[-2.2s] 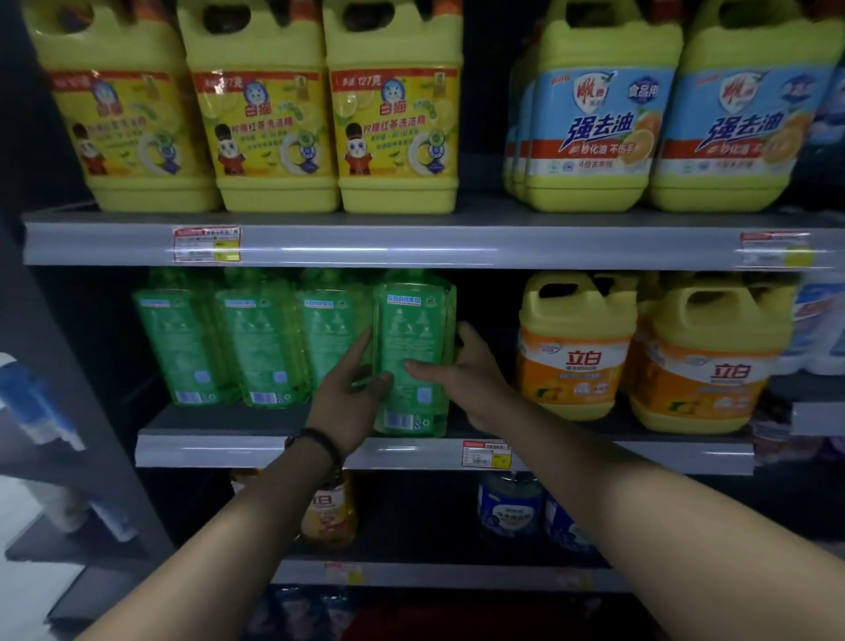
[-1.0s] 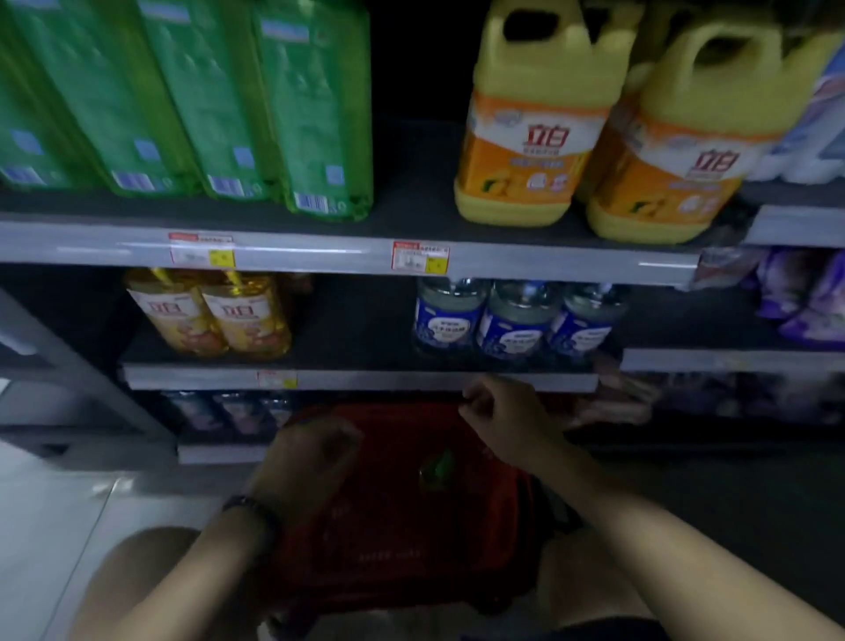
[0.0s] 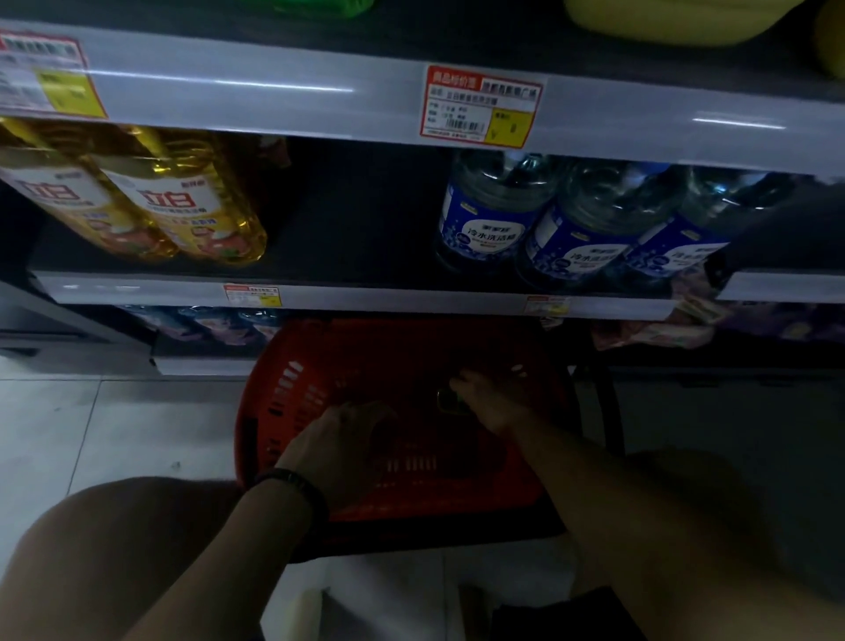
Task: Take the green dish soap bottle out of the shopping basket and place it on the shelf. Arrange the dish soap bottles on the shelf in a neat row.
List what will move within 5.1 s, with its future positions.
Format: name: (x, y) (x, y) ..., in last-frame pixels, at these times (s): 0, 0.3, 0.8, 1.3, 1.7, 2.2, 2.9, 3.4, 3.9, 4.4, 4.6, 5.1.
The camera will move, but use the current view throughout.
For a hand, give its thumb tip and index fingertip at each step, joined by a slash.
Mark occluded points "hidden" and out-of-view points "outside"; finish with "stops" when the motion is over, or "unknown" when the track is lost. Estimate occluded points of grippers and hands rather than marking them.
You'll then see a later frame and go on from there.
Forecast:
green dish soap pump bottle: (453, 399) (454, 404) (474, 469) (521, 527) hidden outside outside outside outside stops
left hand: (393, 427)/(401, 412) (386, 432)/(391, 419) (428, 505)/(413, 404) (609, 639)/(535, 398) unknown
right hand: (457, 396)/(456, 370) (469, 408)/(461, 394) (493, 454)/(462, 417) unknown

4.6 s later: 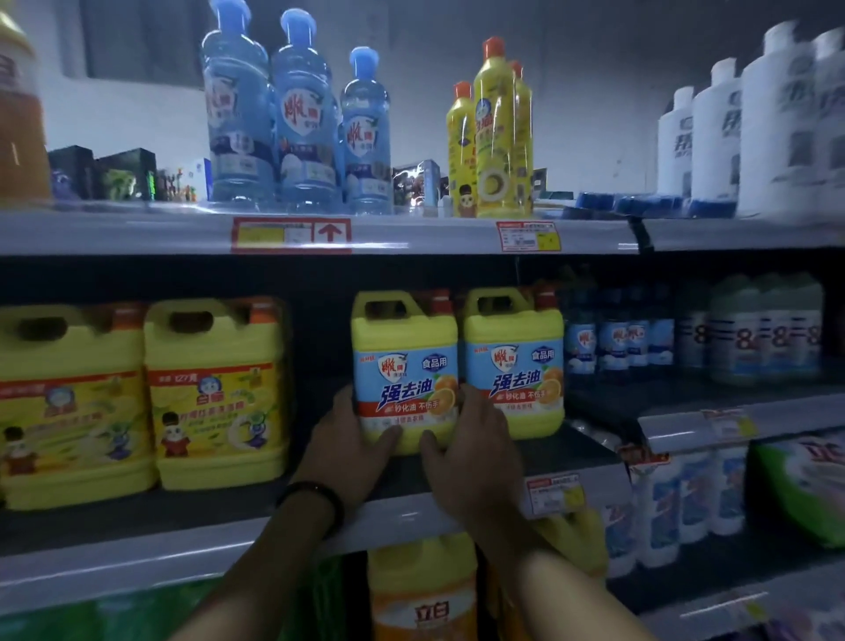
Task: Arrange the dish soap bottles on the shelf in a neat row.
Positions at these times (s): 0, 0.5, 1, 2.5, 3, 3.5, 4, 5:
left hand: (398, 424)/(365, 385) (404, 406)/(366, 383) (430, 435)/(402, 382) (461, 426)/(473, 400) (472, 427)/(470, 392) (460, 430)/(462, 384) (462, 430)/(454, 362) (315, 435)/(293, 382)
right hand: (425, 429)/(461, 383) (434, 424)/(451, 396) (424, 445)/(434, 401) (533, 386)/(570, 355) (503, 390)/(543, 362) (501, 396)/(551, 374) (472, 422)/(513, 371) (374, 413)/(377, 396)

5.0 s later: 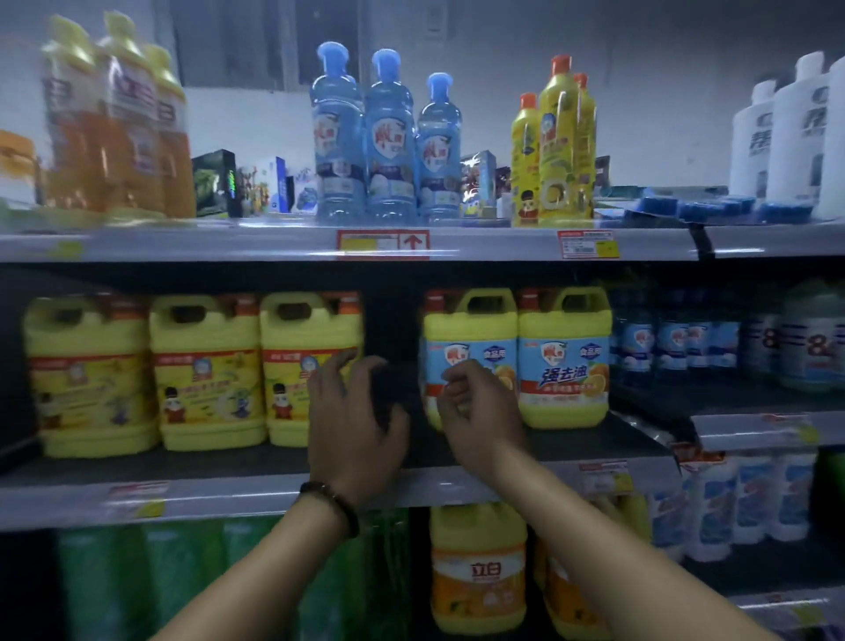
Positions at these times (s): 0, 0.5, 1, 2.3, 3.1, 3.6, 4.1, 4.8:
yellow detergent jug with cartoon label: (209, 374) (209, 374) (209, 374) (218, 375) (217, 375) (225, 383) (201, 381) (204, 369)
left hand: (394, 410)/(377, 366) (315, 428)/(280, 368) (327, 426)/(295, 377) (238, 352)/(182, 321) (266, 349)/(196, 326) (267, 391)/(193, 344) (191, 407)/(184, 368) (182, 396)/(162, 394)
right hand: (441, 395)/(443, 381) (340, 394)/(352, 356) (310, 409)/(305, 380) (304, 425)/(319, 362) (305, 433)/(316, 364) (302, 432)/(315, 365) (304, 431)/(315, 364) (200, 447)/(219, 388)

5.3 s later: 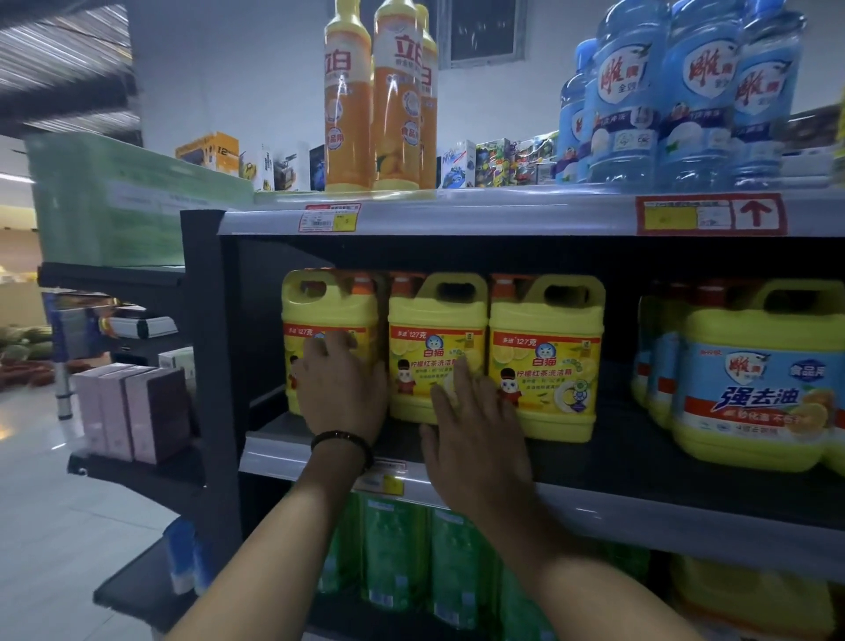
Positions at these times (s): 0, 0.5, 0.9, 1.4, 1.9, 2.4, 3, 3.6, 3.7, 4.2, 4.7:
yellow detergent jug with cartoon label: (545, 361) (545, 361) (545, 361) (545, 361) (545, 361) (542, 358) (532, 356) (521, 355) stops
yellow detergent jug with cartoon label: (330, 344) (325, 340) (317, 357) (338, 346) (333, 345) (333, 344) (332, 344) (354, 369) (354, 369) hidden hidden
left hand: (379, 368)/(350, 350) (381, 377)/(304, 317) (340, 388)/(310, 346) (314, 370)/(300, 341) (369, 343)/(312, 322) (406, 358)/(320, 323) (399, 367)/(317, 328) outside outside outside outside
right hand: (423, 424)/(442, 386) (425, 427)/(442, 396) (426, 429)/(443, 391) (401, 419)/(430, 377) (404, 416)/(432, 368) (507, 399)/(597, 338) (510, 408)/(589, 335) outside outside outside outside

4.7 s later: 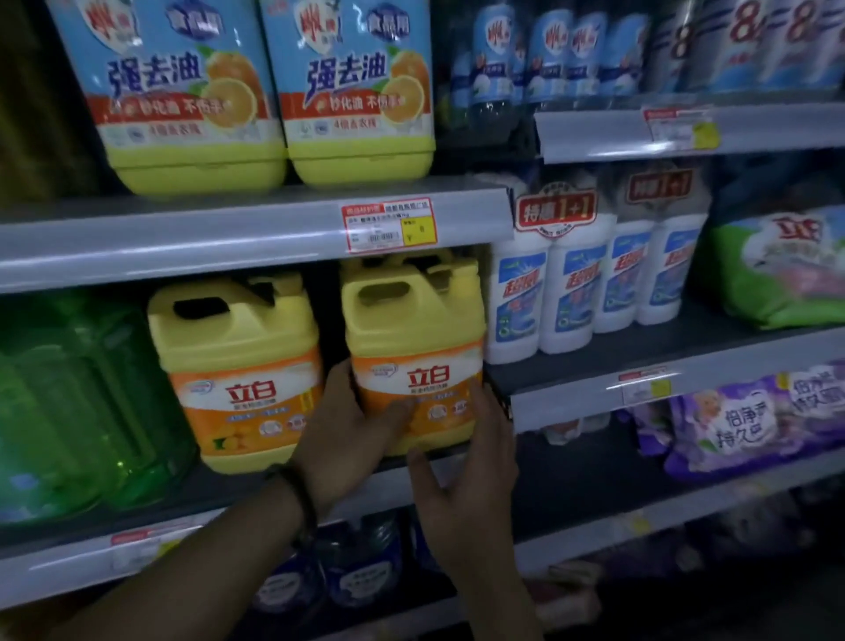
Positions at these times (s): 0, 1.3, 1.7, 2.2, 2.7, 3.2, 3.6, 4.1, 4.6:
yellow detergent jug with orange label: (417, 359) (455, 445) (416, 393) (421, 358) stops
yellow detergent jug with orange label: (244, 377) (244, 377) (244, 377) (244, 377) (244, 377) (244, 377) (248, 376) (239, 384) (276, 376)
left hand: (415, 391)/(386, 349) (424, 439)/(436, 412) (392, 405)/(386, 378) (403, 381)/(378, 350) (388, 391)/(361, 341) (222, 447)/(191, 407) (217, 397)/(223, 362) (176, 428)/(223, 404) (237, 431)/(243, 372)
right hand: (418, 441)/(477, 375) (454, 514)/(481, 407) (465, 430)/(493, 369) (414, 448)/(454, 370) (412, 454)/(433, 398) (305, 465)/(322, 404) (254, 487)/(284, 404) (201, 482)/(275, 377) (257, 442)/(319, 364)

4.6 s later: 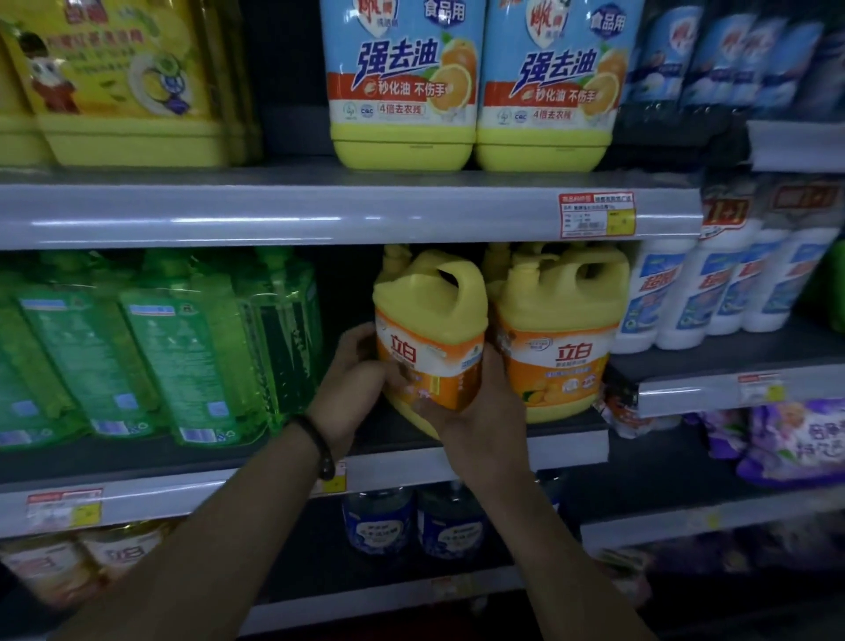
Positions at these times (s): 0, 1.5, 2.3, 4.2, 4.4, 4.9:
left hand: (410, 385)/(395, 334) (357, 412)/(352, 370) outside outside unknown
right hand: (414, 397)/(469, 334) (411, 436)/(422, 386) outside outside outside outside

